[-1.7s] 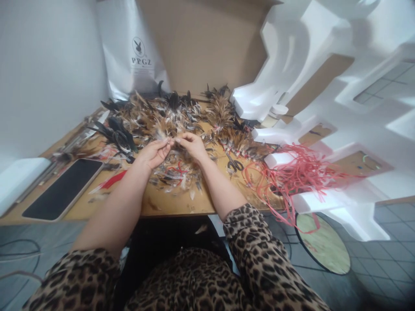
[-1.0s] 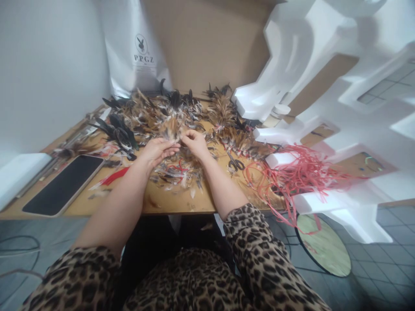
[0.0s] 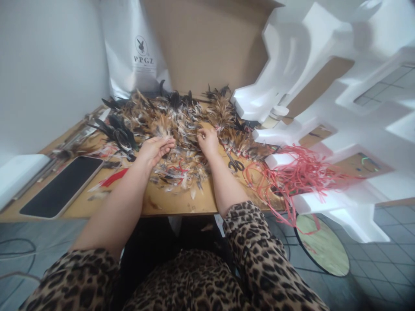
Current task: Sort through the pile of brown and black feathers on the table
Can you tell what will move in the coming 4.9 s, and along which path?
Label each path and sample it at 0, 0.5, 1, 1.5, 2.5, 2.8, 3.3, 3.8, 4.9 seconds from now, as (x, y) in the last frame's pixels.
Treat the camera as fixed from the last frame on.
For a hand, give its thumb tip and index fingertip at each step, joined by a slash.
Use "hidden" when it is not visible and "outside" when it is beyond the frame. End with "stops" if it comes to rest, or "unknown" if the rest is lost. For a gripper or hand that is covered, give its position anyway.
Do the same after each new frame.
bunch of brown feathers: (163, 128) (166, 128) (159, 125) (169, 127) (170, 129) (172, 129) (172, 129) (159, 123) (169, 128)
left hand: (170, 138)/(171, 139) (172, 139)/(173, 140) (167, 137)/(168, 136) (173, 140)/(173, 140) (174, 141)/(176, 141) (176, 143)/(177, 143) (179, 142)/(178, 145) (167, 134)/(168, 138) (174, 140)/(173, 143)
right hand: (199, 136)/(198, 132) (194, 129)/(194, 132) (193, 131)/(195, 135) (191, 131)/(193, 136) (179, 134)/(181, 138) (178, 136)/(178, 139) (177, 139)/(178, 139) (181, 143)/(181, 143) (185, 145)/(183, 144)

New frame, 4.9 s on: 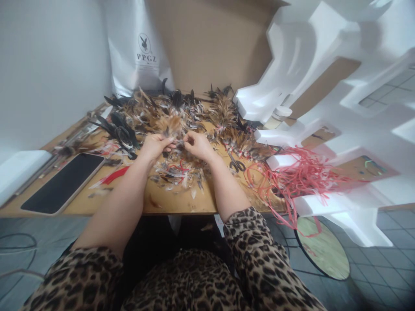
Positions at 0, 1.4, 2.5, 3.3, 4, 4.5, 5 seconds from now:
bunch of brown feathers: (171, 127) (173, 126) (176, 128) (147, 116) (154, 119) stops
left hand: (175, 139)/(175, 142) (178, 140)/(177, 142) (182, 144)/(180, 148) (160, 128)/(162, 129) (164, 130)/(165, 132) stops
right hand: (187, 144)/(184, 143) (178, 135)/(181, 140) (175, 139)/(177, 143) (182, 143)/(181, 143) (182, 169)/(182, 169) (180, 158)/(180, 159) (172, 176)/(174, 174)

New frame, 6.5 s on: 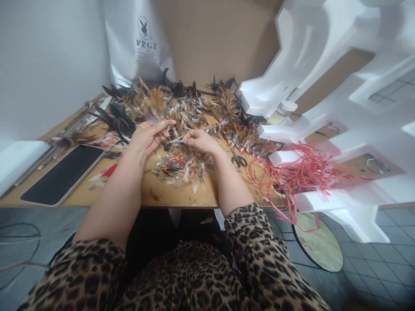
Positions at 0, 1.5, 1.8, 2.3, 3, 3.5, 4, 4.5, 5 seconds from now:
bunch of brown feathers: (156, 107) (172, 123) (174, 125) (181, 137) (178, 121) (178, 128) (183, 120) (178, 124) (182, 126)
left hand: (166, 123)/(169, 123) (177, 135)/(175, 139) (182, 150)/(180, 152) (191, 153)/(188, 156) (176, 133)/(176, 136) (184, 148)/(183, 153) (180, 134)/(179, 137) (178, 141)/(178, 145) (183, 143)/(181, 144)
right hand: (183, 142)/(185, 142) (185, 135)/(184, 137) (178, 141)/(179, 145) (187, 143)/(187, 143) (179, 136)/(179, 139) (186, 140)/(186, 142) (181, 129)/(184, 132) (180, 138)/(180, 141) (181, 134)/(187, 136)

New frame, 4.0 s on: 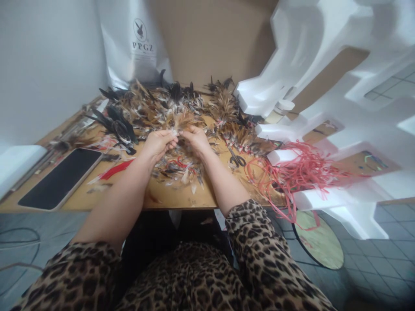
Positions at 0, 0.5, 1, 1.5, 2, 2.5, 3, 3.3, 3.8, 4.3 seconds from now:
bunch of brown feathers: (181, 122) (176, 125) (180, 127) (176, 120) (179, 122) (176, 120) (176, 122) (177, 125) stops
left hand: (178, 135)/(177, 139) (176, 142)/(176, 146) (181, 144)/(179, 145) (179, 139)/(176, 140) (179, 137)/(179, 137) (177, 131)/(175, 136) (177, 132)/(178, 133) (179, 137)/(178, 137) stops
right hand: (178, 131)/(182, 133) (178, 139)/(178, 143) (179, 135)/(184, 137) (178, 133)/(184, 135) (183, 129)/(186, 132) (178, 131)/(184, 135) (177, 134)/(183, 136) (179, 137)/(181, 138) (179, 138)/(180, 140) (183, 134)/(181, 132)

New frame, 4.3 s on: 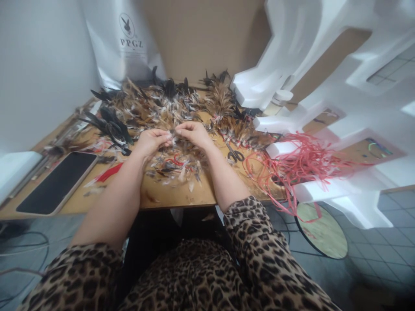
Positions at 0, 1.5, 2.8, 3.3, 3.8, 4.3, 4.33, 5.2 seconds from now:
right hand: (177, 132)/(175, 130) (176, 137)/(170, 138) (177, 141)/(175, 143) (178, 138)/(175, 134) (177, 140)/(175, 139) (179, 135)/(178, 134) (178, 135)/(177, 133) (183, 134)/(181, 135)

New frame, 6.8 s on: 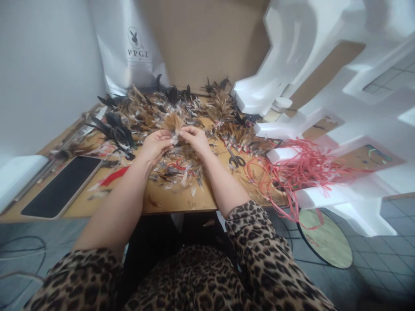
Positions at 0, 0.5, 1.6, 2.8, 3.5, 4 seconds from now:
right hand: (179, 131)/(180, 132) (179, 132)/(183, 135) (177, 136)/(184, 141) (174, 137)/(178, 141) (172, 136)/(177, 138) (172, 133)/(177, 138)

